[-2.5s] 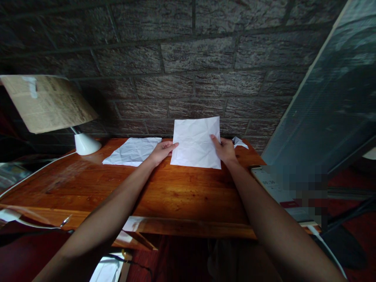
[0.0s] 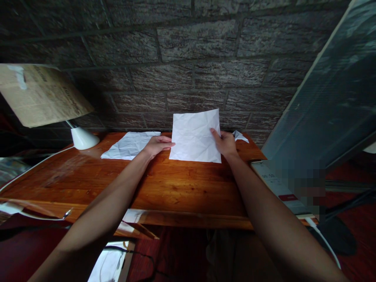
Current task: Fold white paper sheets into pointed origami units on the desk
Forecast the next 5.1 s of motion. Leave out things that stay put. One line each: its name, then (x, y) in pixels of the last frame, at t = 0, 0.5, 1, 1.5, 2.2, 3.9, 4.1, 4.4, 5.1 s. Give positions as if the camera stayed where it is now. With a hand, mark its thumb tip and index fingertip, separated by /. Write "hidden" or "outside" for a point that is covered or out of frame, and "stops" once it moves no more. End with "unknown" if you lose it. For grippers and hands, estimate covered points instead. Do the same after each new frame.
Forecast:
creased white paper sheet: (196, 137) (192, 140) (190, 143) (188, 142) (189, 139) (191, 140) (194, 141) (197, 150) (185, 172)
left hand: (176, 144)/(172, 141) (176, 139)/(175, 137) (177, 139)/(178, 137) (176, 135)/(177, 136) (177, 140)/(177, 136) (170, 138)/(171, 137) (172, 140)/(173, 140) (170, 153)/(178, 142) (189, 151)/(188, 157)
right hand: (212, 128)/(212, 139) (207, 131)/(206, 139) (199, 140)/(199, 137) (198, 143)/(198, 137) (199, 139)/(199, 135) (214, 124)/(210, 127) (214, 126)/(211, 130) (210, 133)/(212, 132) (193, 148)/(192, 146)

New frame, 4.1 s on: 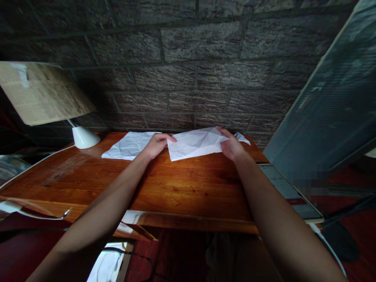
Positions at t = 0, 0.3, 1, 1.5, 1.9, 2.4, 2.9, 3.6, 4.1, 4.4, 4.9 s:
creased white paper sheet: (196, 143) (198, 152) (186, 174) (188, 169) (190, 167) stops
left hand: (174, 141)/(174, 141) (172, 154)/(180, 143) (191, 152)/(189, 159) (193, 151)/(189, 159) (193, 154)/(188, 161) (193, 155)/(186, 161) stops
right hand: (216, 127)/(213, 131) (212, 134)/(214, 134) (194, 149)/(194, 147) (197, 142)/(197, 143) (200, 139)/(198, 140) (198, 146)/(198, 144) (192, 151)/(193, 150) (201, 140)/(199, 141) (200, 141)/(199, 140) (201, 138)/(199, 141) (201, 138)/(200, 141)

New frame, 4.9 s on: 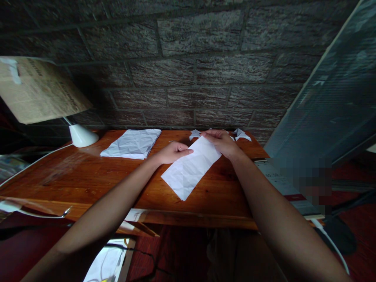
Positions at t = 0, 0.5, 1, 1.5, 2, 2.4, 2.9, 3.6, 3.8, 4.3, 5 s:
creased white paper sheet: (191, 166) (199, 160) (208, 151) (201, 157) (197, 139) (202, 131) (198, 137) (201, 129) (203, 127) (198, 134) (184, 149)
left hand: (195, 152)/(185, 159) (195, 157)/(189, 162) (193, 157)/(192, 164) (196, 152)/(197, 156) (190, 137)/(192, 141) (193, 144)/(196, 145) (192, 142)/(192, 140) (195, 148)/(194, 144) (195, 148)/(192, 148) (190, 138)/(186, 128) (178, 127)/(181, 127)
right hand: (201, 134)/(200, 137) (207, 126)/(206, 132) (225, 117)/(222, 120) (214, 123)/(211, 126) (208, 122)/(213, 118) (202, 131)/(202, 131) (200, 135)/(200, 135) (202, 129)/(203, 128) (204, 127)/(206, 128) (199, 133)/(202, 133) (219, 113)/(209, 125)

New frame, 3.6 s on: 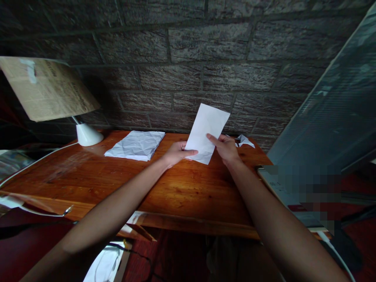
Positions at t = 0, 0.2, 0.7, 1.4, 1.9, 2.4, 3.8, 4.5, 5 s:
creased white paper sheet: (206, 134) (208, 132) (203, 139) (189, 153) (192, 166) stops
left hand: (200, 153)/(199, 149) (200, 153)/(196, 152) (195, 143)/(190, 132) (184, 131)/(187, 131) (194, 141)/(194, 143) (195, 141)/(194, 142) (194, 141)/(195, 142) (194, 140)/(194, 142) (192, 138)/(191, 140)
right hand: (207, 134)/(207, 133) (210, 132)/(210, 133) (204, 137)/(207, 138) (226, 120)/(215, 131) (199, 144)/(197, 143) (199, 140)/(202, 147) stops

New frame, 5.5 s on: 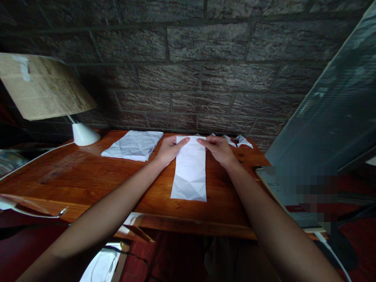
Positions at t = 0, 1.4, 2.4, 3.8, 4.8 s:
left hand: (190, 139)/(190, 142) (197, 146)/(195, 141) (198, 149)/(195, 141) (195, 147)/(191, 138) (193, 143)/(193, 143)
right hand: (197, 140)/(203, 147) (198, 138)/(205, 148) (198, 137)/(205, 146) (195, 148)/(196, 149) (196, 141)/(197, 140)

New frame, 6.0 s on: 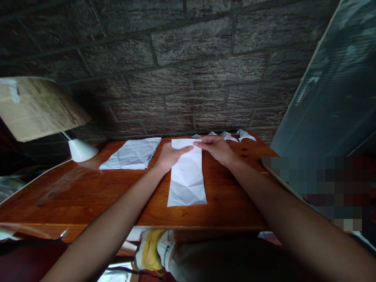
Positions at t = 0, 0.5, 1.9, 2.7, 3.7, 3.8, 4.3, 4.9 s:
creased white paper sheet: (187, 170) (187, 171) (188, 171) (187, 169) (185, 165) (185, 165) (188, 164) (182, 156)
left hand: (193, 147)/(190, 141) (193, 146)/(191, 141) (193, 145)/(190, 141) (189, 142)/(186, 139) (185, 138)/(181, 137) (184, 138)/(181, 137) (186, 137)/(183, 136) (175, 131)/(172, 132)
right hand: (194, 145)/(195, 144) (194, 142)/(195, 143) (193, 142)/(195, 143) (189, 152)/(191, 152) (189, 157)/(189, 154) (189, 159)/(188, 155) (181, 163)/(182, 155) (180, 169)/(181, 161)

